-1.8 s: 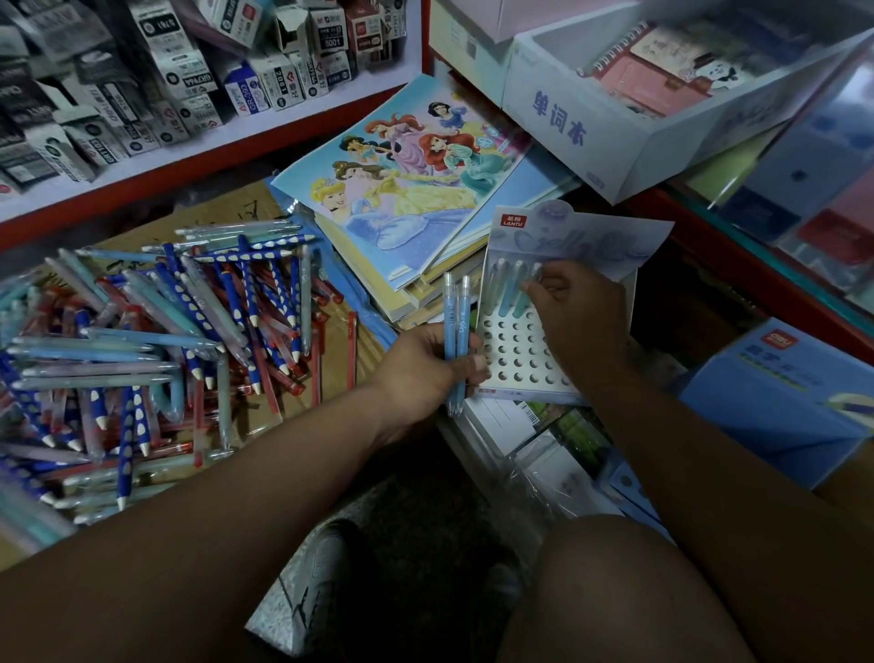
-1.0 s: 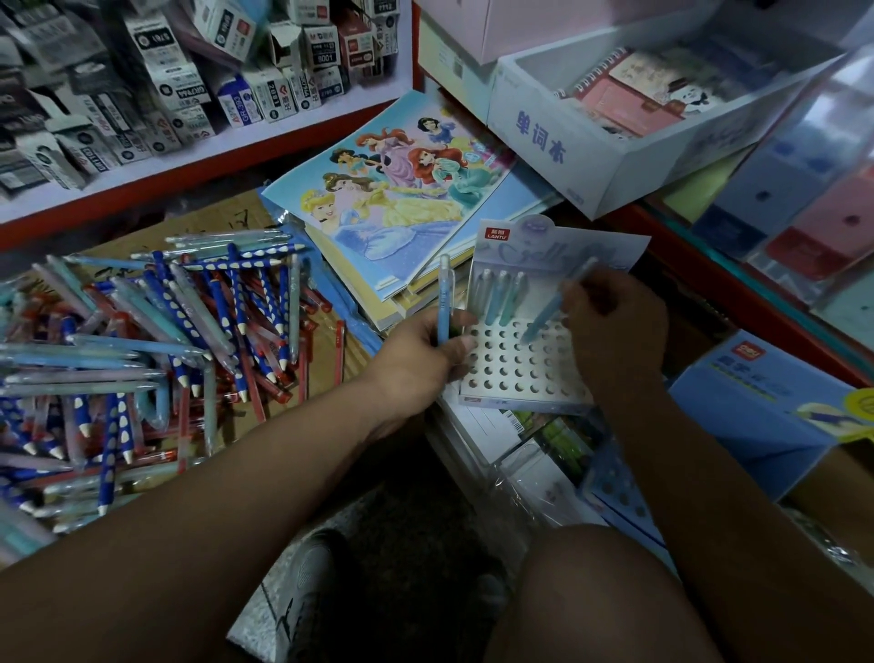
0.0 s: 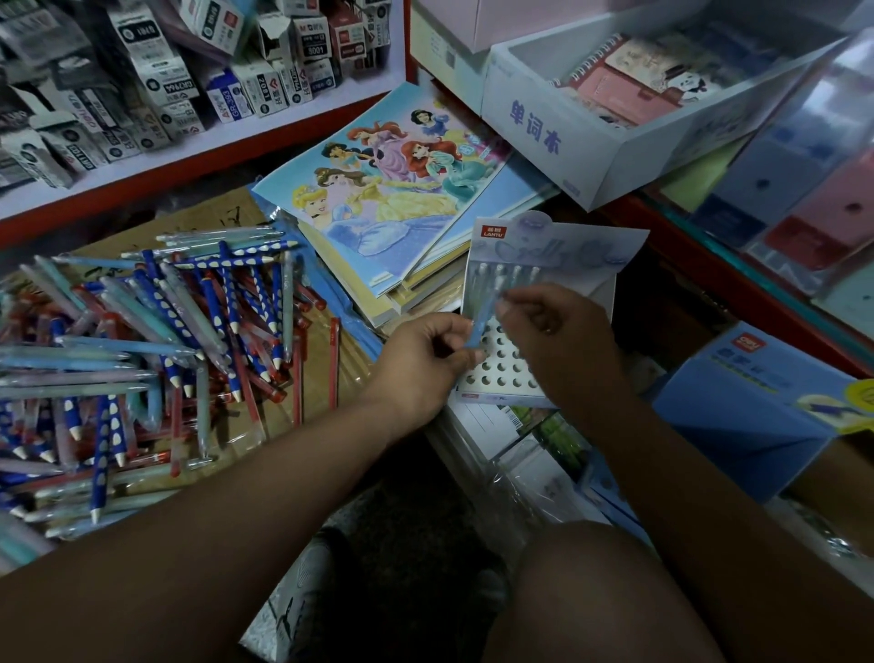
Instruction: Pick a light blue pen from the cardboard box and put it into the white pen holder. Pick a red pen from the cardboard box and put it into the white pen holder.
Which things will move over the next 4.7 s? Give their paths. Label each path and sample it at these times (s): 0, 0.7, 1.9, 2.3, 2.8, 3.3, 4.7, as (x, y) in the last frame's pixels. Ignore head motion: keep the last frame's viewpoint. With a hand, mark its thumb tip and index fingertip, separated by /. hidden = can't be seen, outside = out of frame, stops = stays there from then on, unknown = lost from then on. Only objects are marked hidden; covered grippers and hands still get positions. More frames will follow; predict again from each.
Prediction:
light blue pen: (485, 314) (553, 290) (535, 297) stops
bunch of red pens: hidden hidden hidden hidden (226, 423) (175, 455) (137, 461)
red pen: (333, 364) (333, 364) (333, 364) (333, 364) (315, 378) (295, 392) hidden
left hand: (482, 352)/(483, 339) (481, 384)/(471, 320) (246, 341)/(248, 350) (207, 401)/(212, 409) (241, 412)/(248, 424) (200, 469)/(198, 448) (157, 469)/(163, 462)
right hand: (502, 306)/(501, 305) (557, 277)/(561, 281) (319, 397)/(341, 401) (340, 403)/(351, 408) (247, 455)/(243, 455) (274, 433)/(295, 437) (252, 426)/(266, 435)

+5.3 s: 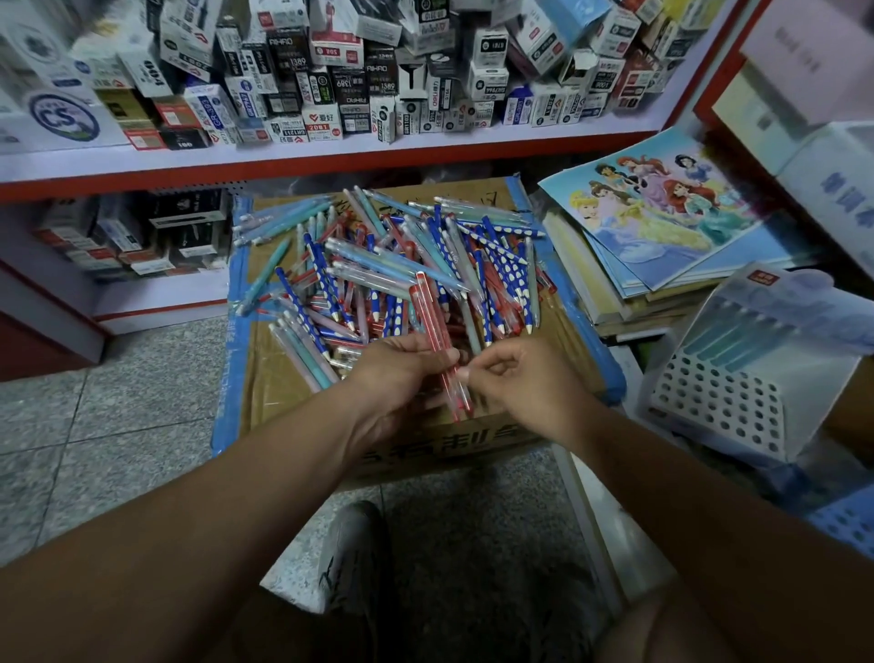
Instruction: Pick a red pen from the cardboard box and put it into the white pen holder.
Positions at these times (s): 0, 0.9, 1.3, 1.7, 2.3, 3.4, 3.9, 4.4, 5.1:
bunch of red pens: (440, 344) (443, 346) (456, 351) (457, 334) (449, 332) (450, 319) (533, 313) (668, 359) outside
red pen: hidden (504, 330) (523, 318) (539, 303) (460, 332) hidden hidden hidden hidden
red pen: hidden hidden hidden hidden hidden (519, 302) (620, 281) (846, 362) outside
left hand: (458, 361)/(458, 360) (459, 359)/(463, 350) (472, 365)/(476, 357) (468, 346)/(477, 340) (467, 353)/(471, 337) (467, 336)/(472, 325) (549, 334)/(557, 324) (685, 387)/(687, 377) outside
right hand: (461, 374)/(465, 376) (513, 346)/(525, 344) (548, 321)/(554, 323) (582, 253)/(580, 268) (511, 281)/(513, 291) (520, 301)/(520, 300) (597, 316)/(605, 338) (832, 357)/(832, 386) outside

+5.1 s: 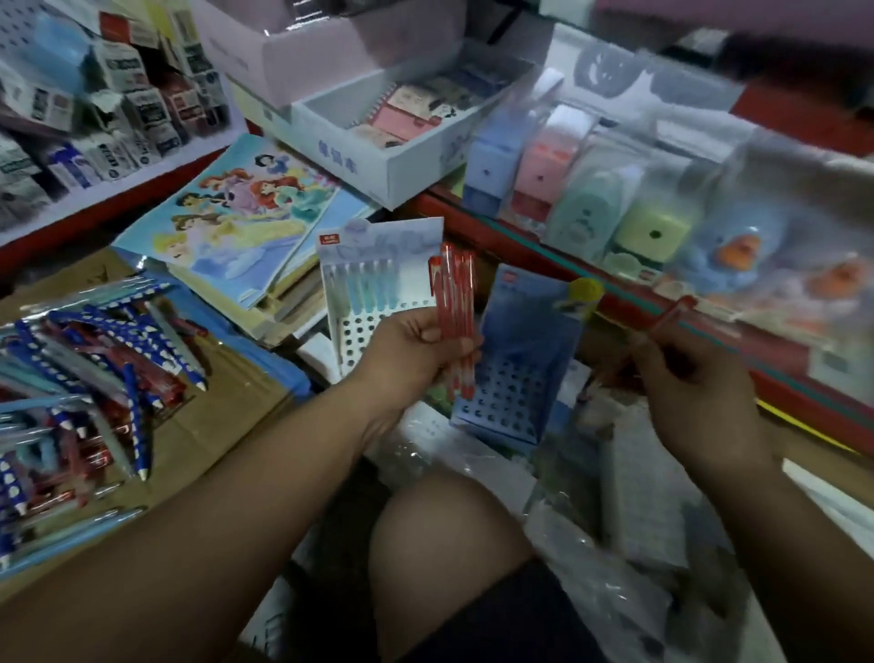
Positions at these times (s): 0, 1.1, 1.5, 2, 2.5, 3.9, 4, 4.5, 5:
bunch of red pens: (456, 317) (623, 417) (635, 420) (689, 449) (640, 428) (649, 428) (651, 429) (648, 429) (682, 442)
red pen: (639, 344) (696, 405) (663, 407) (675, 413) (691, 421) stops
red pen: hidden hidden hidden (735, 438) (728, 424) (699, 425) stops
red pen: hidden hidden hidden hidden hidden (739, 424) (729, 423) (701, 417) (703, 422)
left hand: (466, 348)/(475, 333) (640, 452)/(652, 437) (657, 459)/(656, 440) (699, 488)/(709, 467) (663, 465)/(667, 446) (670, 465)/(682, 452) (670, 468)/(682, 455) (672, 465)/(675, 449) (697, 485)/(706, 468)
right hand: (638, 332)/(621, 357) (704, 402)/(697, 411) (675, 409)/(667, 414) (731, 412)/(723, 402) (740, 405)/(739, 395) (760, 418)/(746, 406) (743, 414)/(731, 408) (722, 402)/(712, 390) (729, 409)/(722, 392)

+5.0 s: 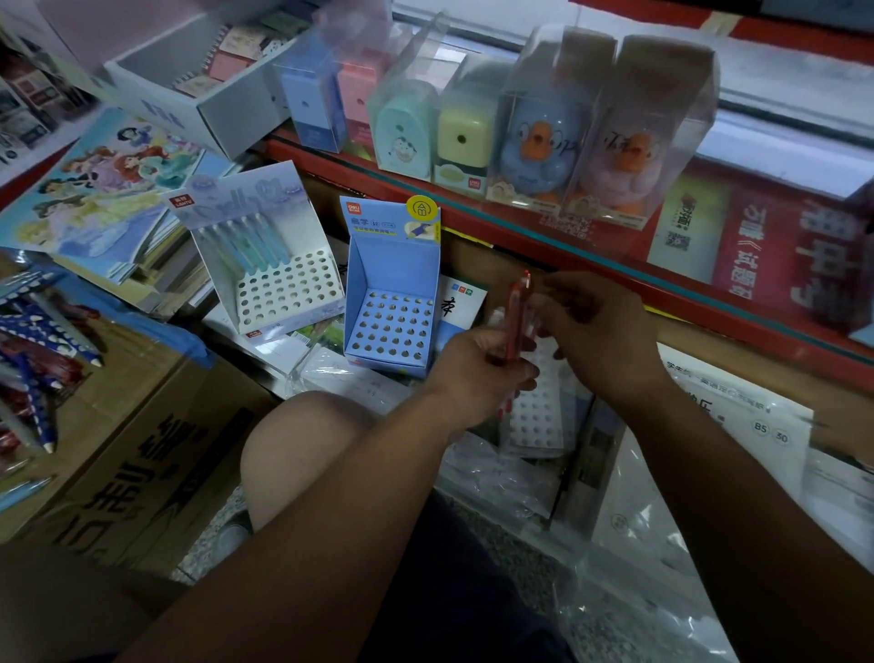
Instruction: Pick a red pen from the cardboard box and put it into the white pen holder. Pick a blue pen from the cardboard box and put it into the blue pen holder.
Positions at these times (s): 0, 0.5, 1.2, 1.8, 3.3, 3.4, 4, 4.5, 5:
bunch of red pens: (515, 335) (491, 326) (504, 317) (528, 323) hidden hidden hidden hidden hidden
red pen: (524, 308) (566, 313) (555, 318) hidden hidden hidden hidden hidden hidden
left hand: (530, 370)/(535, 354) (512, 361)/(513, 346) (511, 354)/(499, 349) (528, 360)/(525, 349) (513, 390)/(501, 373) (495, 372)/(488, 364) outside outside outside
right hand: (538, 295)/(537, 281) (582, 293)/(584, 280) (568, 309)/(572, 302) (541, 299)/(543, 288) (530, 327)/(526, 307) (533, 332)/(536, 307) (137, 382)/(137, 373) (51, 352)/(54, 346) outside/(3, 309)

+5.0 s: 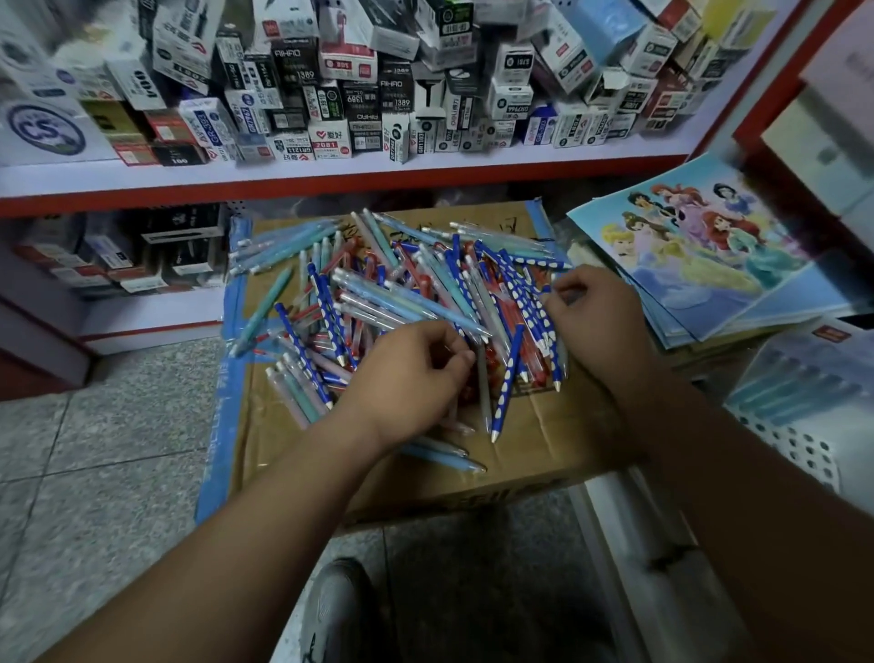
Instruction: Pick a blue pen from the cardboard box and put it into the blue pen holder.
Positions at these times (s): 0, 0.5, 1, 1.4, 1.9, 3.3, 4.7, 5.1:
bunch of blue spotted pens: hidden (510, 268) (462, 351) (460, 377) (483, 355) (467, 329) (477, 339) (484, 333)
blue spotted pen: (507, 383) (507, 383) (507, 383) (506, 378) (489, 356) hidden hidden hidden
blue spotted pen: hidden hidden hidden hidden (526, 289) (526, 289) (542, 336) (502, 337)
left hand: (469, 351)/(470, 362) (457, 313)/(465, 329) (469, 328)/(473, 340) (474, 360)/(469, 381) (492, 340)/(484, 365) (477, 327)/(486, 330) (487, 341)/(496, 342) (494, 336)/(504, 333)
right hand: (545, 295)/(553, 288) (532, 278)/(528, 273) (507, 361)/(518, 365) (492, 377)/(518, 373) (493, 372)/(489, 355) (514, 350)/(515, 347) (539, 340)/(555, 354) (499, 343)/(506, 337)

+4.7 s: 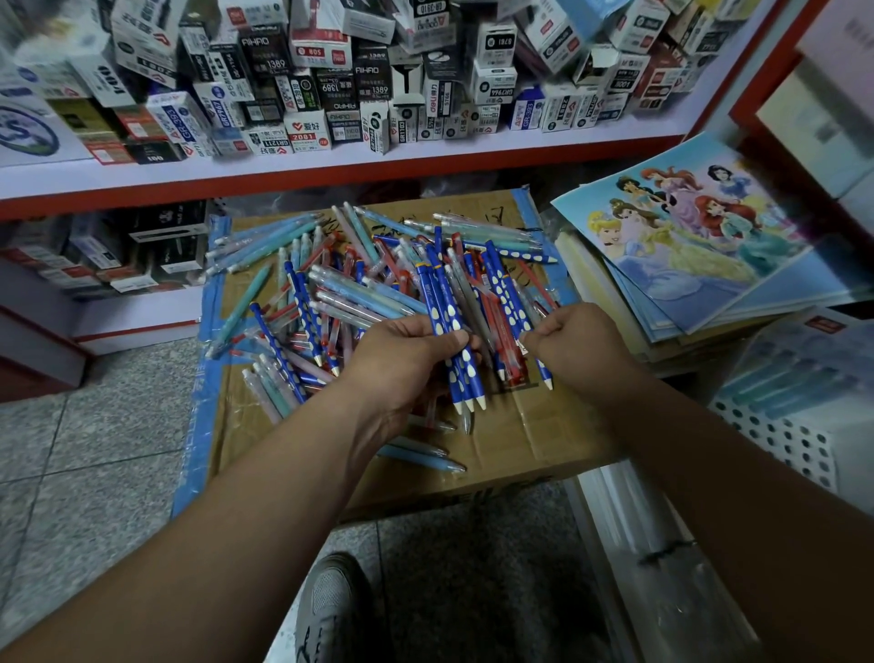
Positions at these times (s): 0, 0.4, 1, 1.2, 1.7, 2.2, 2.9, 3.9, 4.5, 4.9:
bunch of blue spotted pens: (452, 338) (458, 332) (447, 336) (447, 331) (446, 327) (455, 325) (769, 443) outside outside outside
blue spotted pen: (526, 331) (479, 335) hidden hidden hidden hidden hidden hidden hidden hidden
blue spotted pen: hidden (501, 280) (501, 280) (501, 280) (496, 284) (507, 265) outside outside outside outside
left hand: (462, 340)/(472, 341) (468, 335)/(479, 332) (459, 340)/(466, 334) (459, 333)/(466, 330) (455, 330)/(459, 326) (469, 330)/(473, 324) (779, 466)/(805, 466) outside outside outside
right hand: (523, 336)/(539, 350) (475, 342)/(482, 335) (513, 315)/(523, 304) (507, 314)/(515, 302) (504, 311)/(516, 299) (515, 307)/(516, 303) outside outside outside outside

